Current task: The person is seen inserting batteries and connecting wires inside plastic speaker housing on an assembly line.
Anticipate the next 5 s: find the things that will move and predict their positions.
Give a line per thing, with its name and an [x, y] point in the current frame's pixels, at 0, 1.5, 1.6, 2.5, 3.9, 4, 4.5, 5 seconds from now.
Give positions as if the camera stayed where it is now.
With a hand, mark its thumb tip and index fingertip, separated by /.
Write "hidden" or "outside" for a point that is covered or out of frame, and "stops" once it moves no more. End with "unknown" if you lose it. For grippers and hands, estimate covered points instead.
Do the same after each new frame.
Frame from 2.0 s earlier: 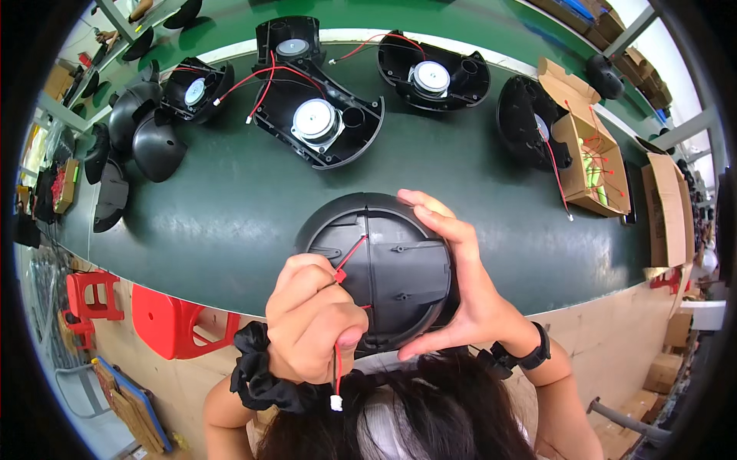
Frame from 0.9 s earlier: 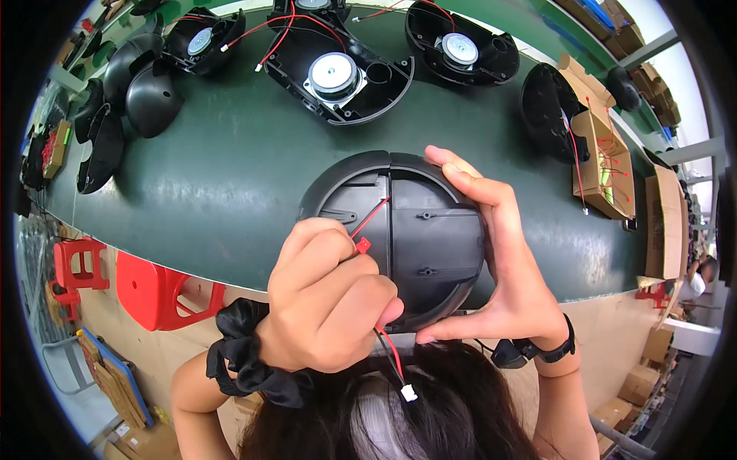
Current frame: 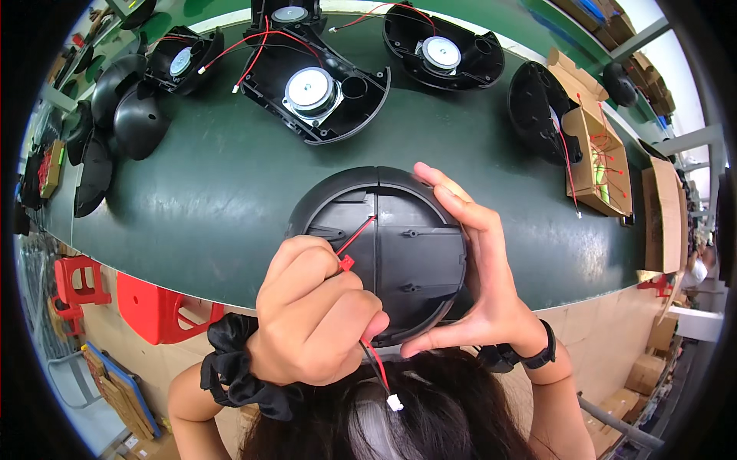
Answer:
round black speaker housing: [380, 253] [395, 250] [390, 249] [436, 4] outside stops
empty black half shell: hidden hidden hidden outside [126, 96] [129, 192] [144, 187] [144, 187]
black half shell with speaker and wire: [314, 90] [314, 90] [314, 90] [314, 90] [314, 90] [314, 90] [313, 85] [329, 211]
left hand: [375, 319]/[363, 306] [380, 328]/[365, 300] [377, 329]/[365, 298] [199, 258]/[197, 238] [199, 271]/[178, 258] [214, 264]/[199, 253] [222, 247]/[210, 224] [362, 317]/[334, 227]
right hand: [405, 353]/[438, 188] [438, 210]/[362, 173] [438, 203]/[362, 171] outside [193, 84]/[164, 96] [191, 182]/[178, 183] [351, 165]/[339, 134] [403, 267]/[387, 229]

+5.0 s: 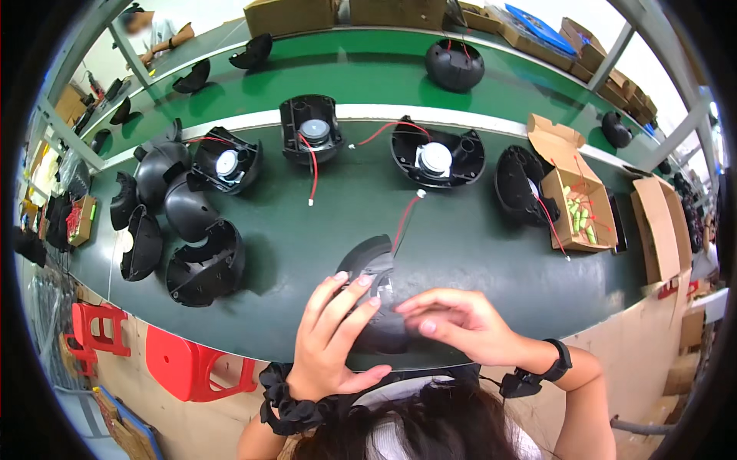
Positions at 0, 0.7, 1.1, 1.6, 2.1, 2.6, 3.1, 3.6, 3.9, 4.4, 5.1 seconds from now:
black half shell with speaker and wire: [371, 293] [374, 276] [384, 261] [400, 253] [415, 255] [421, 261] [418, 260] [423, 262] [419, 270] [414, 279] [423, 285]
green battery with red lead: hidden hidden hidden hidden hidden hidden [574, 223] [633, 189] [534, 254] [446, 261] [448, 268]
left hand: [395, 363]/[373, 303] [317, 251]/[318, 230] [398, 325]/[392, 291] [406, 326]/[405, 290] [413, 327]/[415, 305] [417, 331]/[396, 307] [415, 333]/[393, 309] [420, 330]/[401, 311] [415, 348]/[402, 327] [413, 358]/[395, 341] [421, 359]/[402, 350]
right hand: [422, 325]/[409, 301] [413, 334]/[406, 325] [431, 307]/[427, 294] [440, 293]/[437, 281] [534, 230]/[534, 187] [596, 206]/[596, 201] [566, 224]/[578, 227] [634, 186]/[635, 173] [550, 257]/[538, 234] [459, 266]/[460, 264] [450, 270]/[449, 270]

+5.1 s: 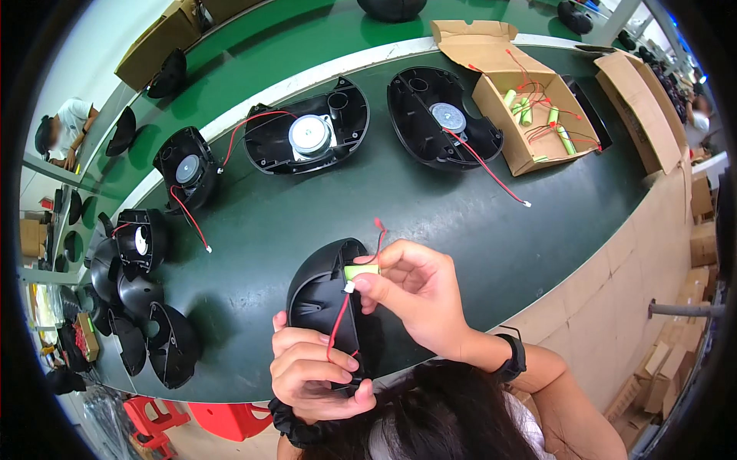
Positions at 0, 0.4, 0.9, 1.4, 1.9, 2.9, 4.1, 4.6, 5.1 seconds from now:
black half shell with speaker and wire: [328, 308] [326, 310] [332, 313] [325, 309] [323, 318] [326, 317] [370, 297] [369, 308] [368, 313]
green battery with red lead: [358, 273] [357, 274] [364, 278] [351, 279] [356, 289] [361, 296] [398, 273] [392, 273] [392, 280]
left hand: [373, 374]/[341, 378] [371, 375]/[339, 378] [373, 374]/[345, 376] [363, 375]/[332, 376] [347, 385]/[312, 379] [348, 386]/[318, 383] [418, 383]/[408, 362] [428, 388]/[403, 369] [426, 393]/[387, 373]
right hand: [359, 277]/[361, 274] [359, 285]/[366, 280] [372, 277]/[378, 269] [363, 276]/[372, 275] [349, 298]/[371, 288] [367, 293]/[365, 237] [442, 332]/[433, 321] [414, 288]/[376, 244] [397, 289]/[374, 256]

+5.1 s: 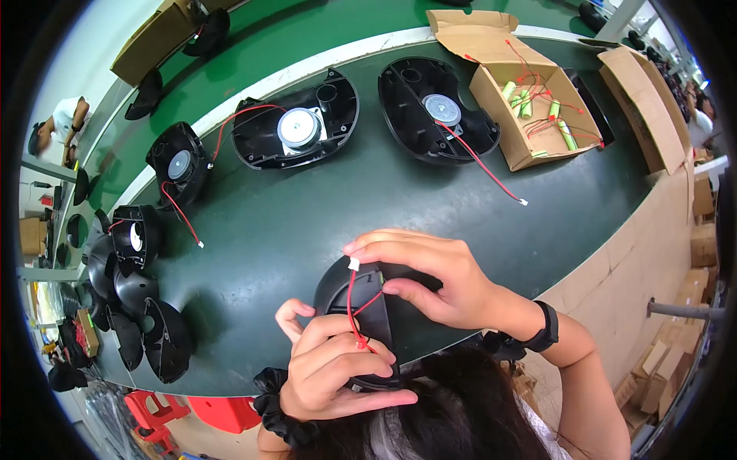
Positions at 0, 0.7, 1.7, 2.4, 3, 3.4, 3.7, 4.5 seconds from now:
black half shell with speaker and wire: [355, 313] [271, 310] [238, 295] [275, 290] [305, 289] [311, 301] stops
green battery with red lead: [380, 278] [270, 278] hidden [265, 262] hidden hidden hidden hidden
empty black half shell: [145, 95] [145, 95] [156, 99] [349, 210] [364, 274] [372, 299] [372, 298] [379, 298]
left hand: [414, 393]/[373, 373] [339, 368]/[288, 365] [314, 362]/[268, 352] [336, 359]/[279, 339] [350, 330]/[325, 342] [360, 341]/[333, 352] [354, 343]/[326, 353] [364, 347]/[331, 356]
right hand: [385, 288]/[359, 255] [196, 174]/[155, 127] [168, 85]/[166, 89] [398, 295]/[372, 282] [387, 338]/[407, 185] [393, 361]/[354, 229] [392, 358]/[348, 226] [400, 356]/[344, 236]

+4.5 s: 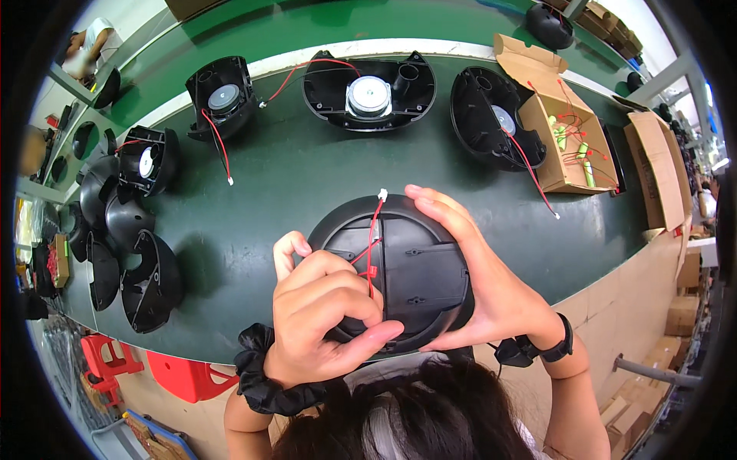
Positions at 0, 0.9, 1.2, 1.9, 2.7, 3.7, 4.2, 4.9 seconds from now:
black half shell with speaker and wire: [349, 270] [344, 271] [353, 280] [351, 258] [300, 218] [292, 0] stops
empty black half shell: [426, 274] [419, 276] [427, 291] [420, 275] [373, 258] outside stops
black half shell with speaker and wire: outside outside outside outside outside outside outside [370, 283]
left hand: [398, 323]/[367, 326] [385, 314]/[365, 327] [388, 330]/[366, 342] [419, 339]/[296, 231] [304, 372]/[202, 210] [250, 308]/[243, 294] [244, 303]/[240, 292] [380, 368]/[392, 320]
right hand: [424, 340]/[417, 201] [452, 335]/[415, 201] [433, 210]/[352, 211] [450, 190]/[378, 175] [410, 312]/[343, 115] [356, 10]/outside outside [396, 190]/[370, 228]

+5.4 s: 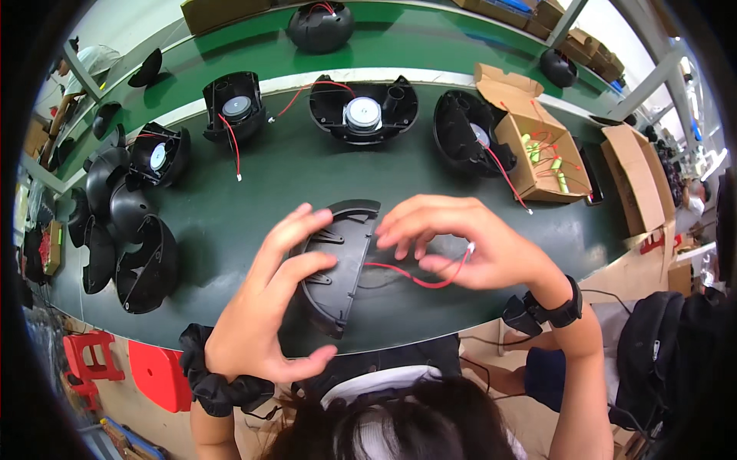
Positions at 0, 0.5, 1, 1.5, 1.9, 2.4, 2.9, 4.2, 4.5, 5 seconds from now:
black half shell with speaker and wire: [340, 264] [336, 260] [339, 237] [361, 247] [370, 246] [357, 251] [364, 250] [397, 242] [393, 250] [391, 249]
green battery with red lead: hidden hidden hidden hidden [526, 155] [528, 210] [399, 253] [417, 276] stops
left hand: [339, 345]/[337, 260] [346, 340]/[338, 292] [349, 342]/[350, 312] [356, 345]/[344, 325] [358, 346]/[340, 331] [366, 349]/[327, 338] [355, 323]/[327, 339] [360, 330]/[323, 341] [363, 331]/[329, 341] [366, 331]/[331, 341]
right hand: [423, 266]/[390, 246] [390, 329]/[396, 315] [360, 303]/[367, 297] [564, 148]/[561, 142] [535, 164]/[530, 155] [536, 216]/[538, 183] [400, 278]/[399, 247] [428, 291]/[421, 231] [431, 289]/[435, 258] [432, 289]/[432, 274]

